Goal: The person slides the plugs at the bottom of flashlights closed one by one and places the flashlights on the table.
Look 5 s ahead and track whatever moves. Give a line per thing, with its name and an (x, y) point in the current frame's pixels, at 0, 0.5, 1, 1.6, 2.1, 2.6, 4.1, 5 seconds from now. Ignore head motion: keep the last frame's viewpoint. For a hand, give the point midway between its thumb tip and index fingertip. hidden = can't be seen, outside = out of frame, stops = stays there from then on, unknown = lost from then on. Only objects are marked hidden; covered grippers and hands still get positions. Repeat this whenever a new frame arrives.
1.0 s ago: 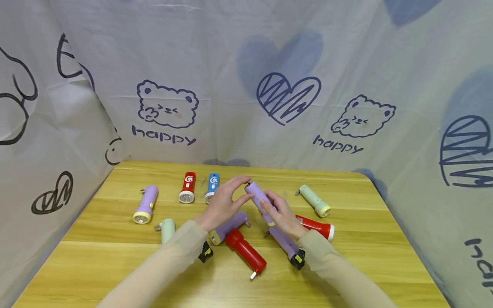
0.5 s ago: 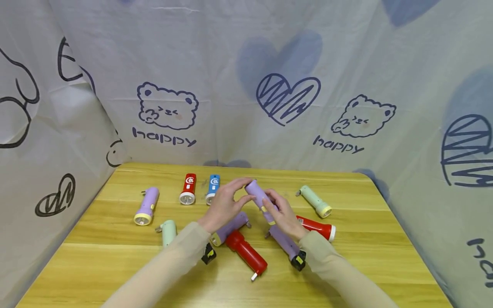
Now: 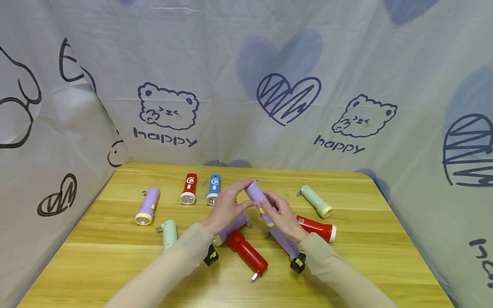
purple flashlight with yellow rim: (259, 202) (258, 203) (257, 203) (257, 204) (256, 204) (255, 203) (253, 209) (252, 209)
left hand: (254, 189) (253, 190) (252, 189) (251, 190) (250, 189) (250, 189) (244, 193) (242, 194)
right hand: (257, 194) (257, 194) (256, 194) (255, 194) (255, 194) (255, 194) (250, 203) (250, 206)

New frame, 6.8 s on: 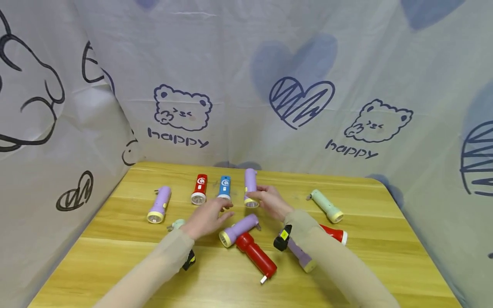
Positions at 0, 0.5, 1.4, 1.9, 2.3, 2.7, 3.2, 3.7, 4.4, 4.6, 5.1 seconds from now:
left hand: (233, 207) (234, 214) (236, 219) (237, 219) (237, 218) (237, 218) (237, 215) (247, 203) (270, 201) (275, 202) (281, 211)
right hand: (246, 189) (244, 193) (244, 194) (248, 194) (248, 196) (249, 196) (251, 194) (271, 179) (312, 187) (314, 191) (320, 197)

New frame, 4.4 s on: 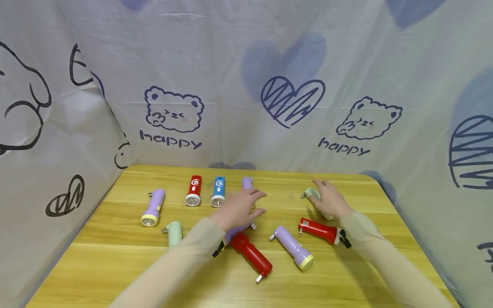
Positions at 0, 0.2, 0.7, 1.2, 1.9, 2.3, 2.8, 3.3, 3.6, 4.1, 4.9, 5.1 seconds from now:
pale green flashlight with yellow rim: (317, 201) (317, 201) (317, 201) (319, 203) (321, 203) (319, 200) (308, 191) (293, 193) (283, 201) (272, 210) stops
left hand: (264, 200) (269, 201) (275, 210) (275, 214) (271, 214) (267, 210) (259, 199) (248, 189) (247, 185) (253, 187) (254, 192) (255, 193)
right hand: (306, 186) (308, 189) (314, 194) (312, 204) (313, 205) (312, 202) (299, 195) (285, 194) (276, 201) (265, 209) (266, 205) (266, 205)

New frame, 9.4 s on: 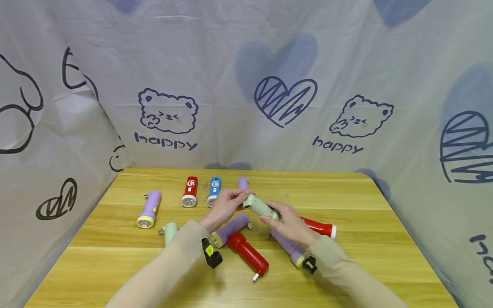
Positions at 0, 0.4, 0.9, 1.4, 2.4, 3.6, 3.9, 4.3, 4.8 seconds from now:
pale green flashlight with yellow rim: (262, 209) (262, 210) (262, 214) (262, 216) (259, 217) (263, 186) (263, 186) (264, 190) (268, 193)
left hand: (251, 192) (250, 190) (250, 191) (249, 189) (247, 187) (235, 207) (233, 212) (232, 216) (232, 219)
right hand: (257, 208) (256, 211) (257, 217) (257, 218) (255, 219) (258, 188) (258, 188) (259, 192) (264, 193)

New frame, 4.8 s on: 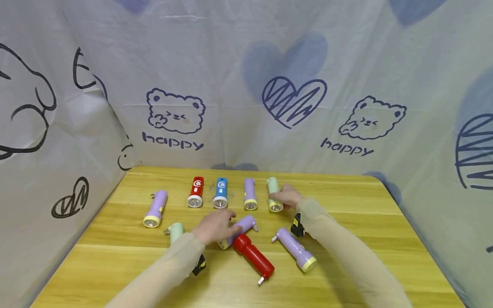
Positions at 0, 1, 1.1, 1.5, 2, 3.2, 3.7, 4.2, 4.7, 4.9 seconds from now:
left hand: (238, 220) (238, 222) (238, 222) (237, 222) (238, 221) (237, 221) (237, 220) (245, 210) (265, 209) (272, 212)
right hand: (270, 194) (274, 196) (275, 196) (275, 197) (274, 196) (273, 196) (280, 188) (295, 182) (302, 201) (304, 208)

